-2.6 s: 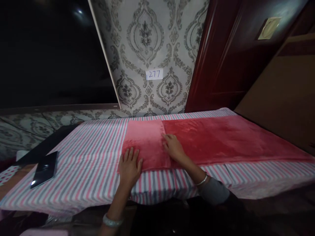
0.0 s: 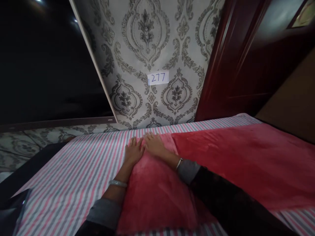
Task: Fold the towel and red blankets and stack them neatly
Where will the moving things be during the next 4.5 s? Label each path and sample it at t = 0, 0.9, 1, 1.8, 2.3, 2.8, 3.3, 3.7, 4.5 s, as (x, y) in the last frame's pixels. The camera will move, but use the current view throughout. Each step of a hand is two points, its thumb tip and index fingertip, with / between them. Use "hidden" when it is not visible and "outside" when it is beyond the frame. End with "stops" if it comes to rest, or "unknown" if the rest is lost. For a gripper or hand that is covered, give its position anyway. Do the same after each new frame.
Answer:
red plush blanket: (217, 167) (217, 167) (217, 167) (217, 167) (217, 167) (229, 168) (230, 167) (227, 167) (227, 167)
left hand: (143, 145)/(141, 139) (141, 156)/(142, 145) (141, 166)/(142, 154) (140, 173)/(141, 160) (142, 188)/(140, 174) (133, 199)/(138, 189) (137, 197)/(138, 181) (143, 197)/(144, 179) (141, 174)/(140, 162)
right hand: (147, 145)/(145, 137) (148, 163)/(148, 151) (144, 171)/(144, 157) (154, 184)/(157, 163) (175, 197)/(172, 176) (184, 195)/(178, 174) (176, 190)/(169, 171) (159, 187)/(162, 167) (153, 173)/(152, 156)

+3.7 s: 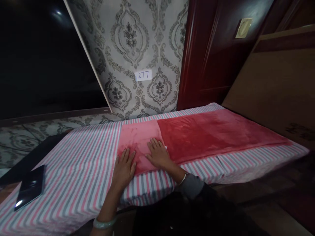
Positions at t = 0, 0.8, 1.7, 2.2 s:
left hand: (134, 162)/(134, 152) (132, 148)/(131, 141) (132, 141)/(131, 135) (136, 136)/(134, 131)
right hand: (145, 155)/(148, 143) (140, 146)/(140, 136) (143, 133)/(145, 125) (145, 129)/(149, 123)

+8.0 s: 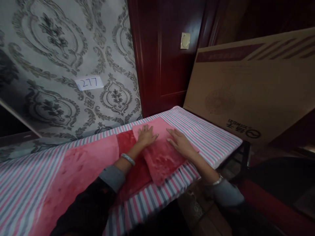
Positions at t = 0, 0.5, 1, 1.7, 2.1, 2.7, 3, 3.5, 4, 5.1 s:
left hand: (156, 135)/(152, 127) (156, 139)/(150, 131) (147, 130)/(143, 125) (148, 134)/(143, 128) (153, 148)/(153, 144) (155, 169)/(154, 159) (157, 168)/(158, 162) (154, 157)/(157, 151) (154, 150)/(155, 151) (159, 175)/(162, 169)
right hand: (167, 141)/(165, 132) (164, 146)/(165, 136) (163, 130)/(164, 122) (158, 131)/(158, 125) (172, 148)/(168, 142) (194, 152)/(188, 146) (194, 151)/(187, 146) (192, 152)/(183, 146) (189, 150)/(182, 146) (197, 150)/(192, 148)

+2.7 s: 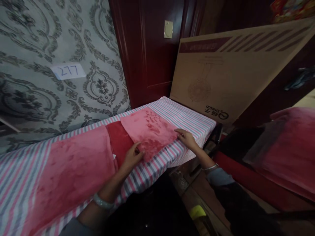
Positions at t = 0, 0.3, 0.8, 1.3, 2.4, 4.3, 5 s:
left hand: (144, 151)/(142, 143) (145, 150)/(146, 146) (142, 141)/(145, 136) (142, 135)/(143, 136) (148, 155)/(150, 151) unknown
right hand: (177, 135)/(173, 131) (177, 134)/(171, 131) (175, 135)/(168, 131) (173, 134)/(167, 131) (179, 133)/(176, 132) (152, 155)/(141, 148) (137, 152)/(133, 142)

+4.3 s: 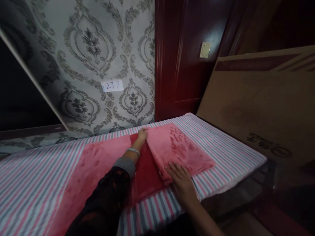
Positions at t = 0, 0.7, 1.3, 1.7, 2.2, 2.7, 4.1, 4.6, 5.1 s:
right hand: (175, 180)/(164, 169) (159, 171)/(156, 159) (160, 174)/(155, 163) (153, 182)/(148, 171) (133, 189)/(128, 175) (137, 193)/(132, 180) (132, 189)/(129, 171) (126, 200)/(126, 177) (113, 198)/(112, 178)

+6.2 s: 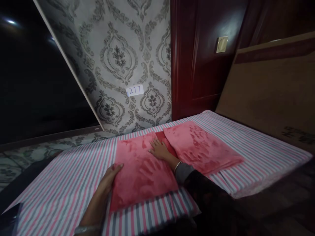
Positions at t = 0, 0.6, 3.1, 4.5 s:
red plush blanket: (168, 156) (181, 144) (164, 147) (164, 163)
left hand: (124, 163)/(123, 163) (186, 114)/(182, 109) unknown

